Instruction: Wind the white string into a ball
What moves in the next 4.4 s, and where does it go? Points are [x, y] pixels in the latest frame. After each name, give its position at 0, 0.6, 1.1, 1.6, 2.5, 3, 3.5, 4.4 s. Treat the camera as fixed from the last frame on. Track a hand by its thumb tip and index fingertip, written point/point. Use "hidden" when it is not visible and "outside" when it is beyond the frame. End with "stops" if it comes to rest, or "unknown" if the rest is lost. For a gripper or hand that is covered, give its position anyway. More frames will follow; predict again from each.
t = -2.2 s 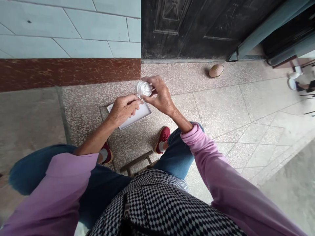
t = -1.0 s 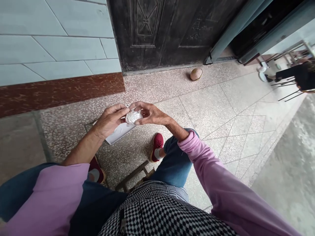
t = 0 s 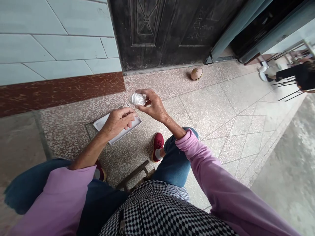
large white string ball: [139, 100] [136, 107] [132, 118] [129, 118] [126, 118] [125, 117] [129, 108] [129, 106]
left hand: [139, 115]/[134, 118] [129, 111]/[126, 113] [134, 113]/[130, 112] [134, 111]/[129, 114] [132, 112]/[127, 113] [131, 108]/[125, 108] [131, 115]/[129, 114] [134, 113]/[129, 111]
right hand: [134, 106]/[133, 95] [134, 115]/[131, 106] [133, 125]/[129, 110] [129, 123]/[123, 109] [117, 127]/[119, 106] [120, 124]/[117, 105] [124, 111]/[129, 105] [116, 108]/[128, 99]

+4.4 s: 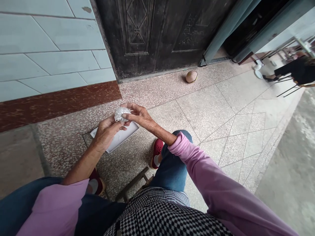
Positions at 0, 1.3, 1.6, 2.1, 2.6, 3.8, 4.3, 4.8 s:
large white string ball: [123, 115] [127, 114] [126, 122] [123, 123] [122, 118] [125, 123] [121, 124] [125, 109]
left hand: [128, 121]/[124, 119] [123, 123]/[123, 127] [122, 124]/[121, 125] [119, 118]/[117, 120] [121, 109]/[112, 113] [128, 127]/[121, 129] [122, 112]/[114, 116] [128, 123]/[127, 129]
right hand: [109, 119]/[121, 108] [129, 121]/[124, 114] [125, 129]/[123, 119] [114, 133]/[123, 119] [114, 126]/[116, 114] [130, 130]/[124, 128] [120, 133]/[114, 117] [120, 116]/[121, 106]

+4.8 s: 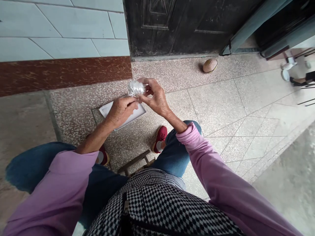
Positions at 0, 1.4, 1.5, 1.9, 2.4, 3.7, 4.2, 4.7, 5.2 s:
large white string ball: [136, 88] [133, 100] [133, 99] [139, 88] [135, 96] [131, 102] [139, 88] [132, 101] [132, 104]
left hand: [138, 104]/[136, 110] [131, 89]/[123, 94] [135, 91]/[129, 95] [137, 101]/[135, 106] [131, 103]/[130, 108] [134, 89]/[129, 95] [140, 106]/[137, 110] [126, 100]/[127, 102] [129, 94]/[123, 99]
right hand: [131, 95]/[132, 85] [130, 108]/[129, 94] [132, 106]/[129, 90] [132, 94]/[136, 84] [138, 103]/[125, 91] [129, 111]/[126, 96] [140, 97]/[133, 83] [131, 108]/[125, 93] [129, 112]/[128, 97]

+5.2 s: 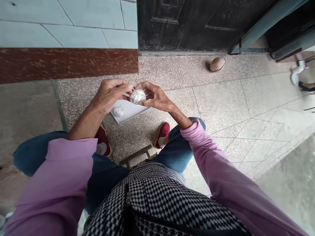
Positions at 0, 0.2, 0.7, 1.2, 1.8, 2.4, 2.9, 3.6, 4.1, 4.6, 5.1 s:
large white string ball: [138, 97] [138, 94] [145, 82] [140, 97] [139, 97] [138, 97] [142, 84] [141, 88] [139, 94] [137, 97] [135, 96]
left hand: [136, 87]/[130, 92] [138, 82]/[129, 86] [144, 98]/[142, 103] [134, 96]/[133, 100] [141, 93]/[134, 93] [138, 89]/[130, 92] [143, 88]/[136, 94] [137, 91]/[134, 95] [134, 91]/[132, 94] [140, 83]/[128, 88] [137, 81]/[129, 89]
right hand: [135, 105]/[134, 91] [137, 101]/[134, 85] [135, 88]/[139, 77] [140, 102]/[134, 94] [135, 104]/[139, 94] [133, 103]/[139, 93] [137, 87]/[139, 77] [136, 97]/[135, 84] [137, 102]/[132, 91] [137, 105]/[133, 89] [133, 105]/[133, 89]

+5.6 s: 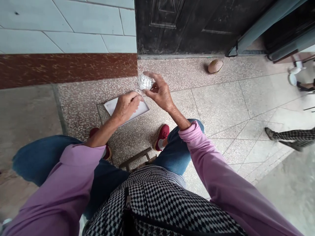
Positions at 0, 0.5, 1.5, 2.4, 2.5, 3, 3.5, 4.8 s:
large white string ball: [146, 82] [137, 103] [142, 89] [137, 97] [138, 95] [141, 86] [142, 93] [138, 82]
small white string ball: [119, 116] [119, 116] [119, 116] [119, 116] [119, 116] [119, 116] [119, 116] [133, 110]
left hand: [142, 97]/[140, 101] [134, 98]/[133, 99] [137, 98]/[136, 101] [137, 85]/[129, 89] [137, 85]/[131, 89] [145, 93]/[138, 101] [135, 98]/[134, 99] [137, 95]/[134, 97]
right hand: [138, 91]/[138, 78] [140, 108]/[133, 100] [138, 98]/[135, 86] [138, 103]/[131, 89] [137, 102]/[132, 89] [138, 91]/[137, 77] [141, 100]/[134, 90] [134, 90]/[130, 76]

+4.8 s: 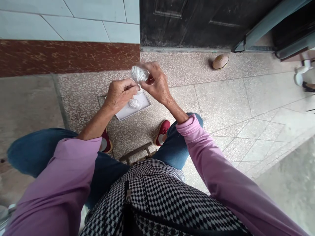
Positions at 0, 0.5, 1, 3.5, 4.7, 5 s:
large white string ball: [140, 74] [137, 93] [131, 93] [76, 61] [125, 86] [114, 71]
left hand: [139, 88]/[136, 90] [136, 90]/[131, 88] [131, 87]/[126, 94] [83, 57]/[67, 57] [125, 83]/[126, 79] [113, 71]/[104, 62]
right hand: [135, 83]/[133, 68] [135, 97]/[134, 92] [127, 100]/[127, 89] [150, 143]/[146, 145] [118, 68]/[132, 80] [120, 79]/[128, 87]

